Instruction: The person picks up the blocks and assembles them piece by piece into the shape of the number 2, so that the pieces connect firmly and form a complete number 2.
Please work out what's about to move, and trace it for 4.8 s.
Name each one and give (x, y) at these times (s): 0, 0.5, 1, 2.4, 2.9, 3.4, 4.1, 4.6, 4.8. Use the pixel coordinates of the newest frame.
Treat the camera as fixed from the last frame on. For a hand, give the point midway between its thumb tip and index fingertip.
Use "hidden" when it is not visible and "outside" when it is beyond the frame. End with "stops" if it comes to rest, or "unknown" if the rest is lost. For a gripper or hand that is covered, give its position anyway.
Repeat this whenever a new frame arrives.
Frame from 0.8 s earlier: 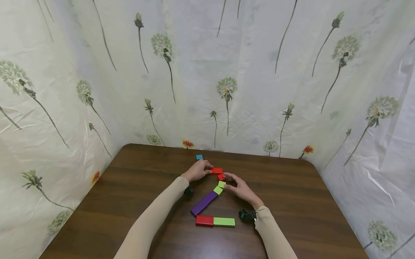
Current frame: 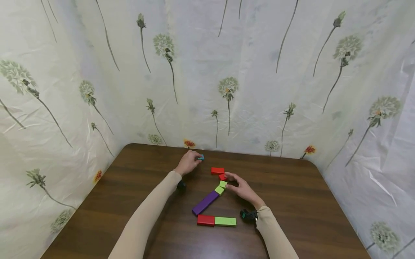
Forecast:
small blue block: (201, 157) (201, 157) (201, 157) (204, 165) (206, 169) (208, 169) stops
left hand: (210, 158) (208, 155) (209, 155) (211, 163) (213, 167) (215, 167) (216, 168) (222, 169) (222, 169)

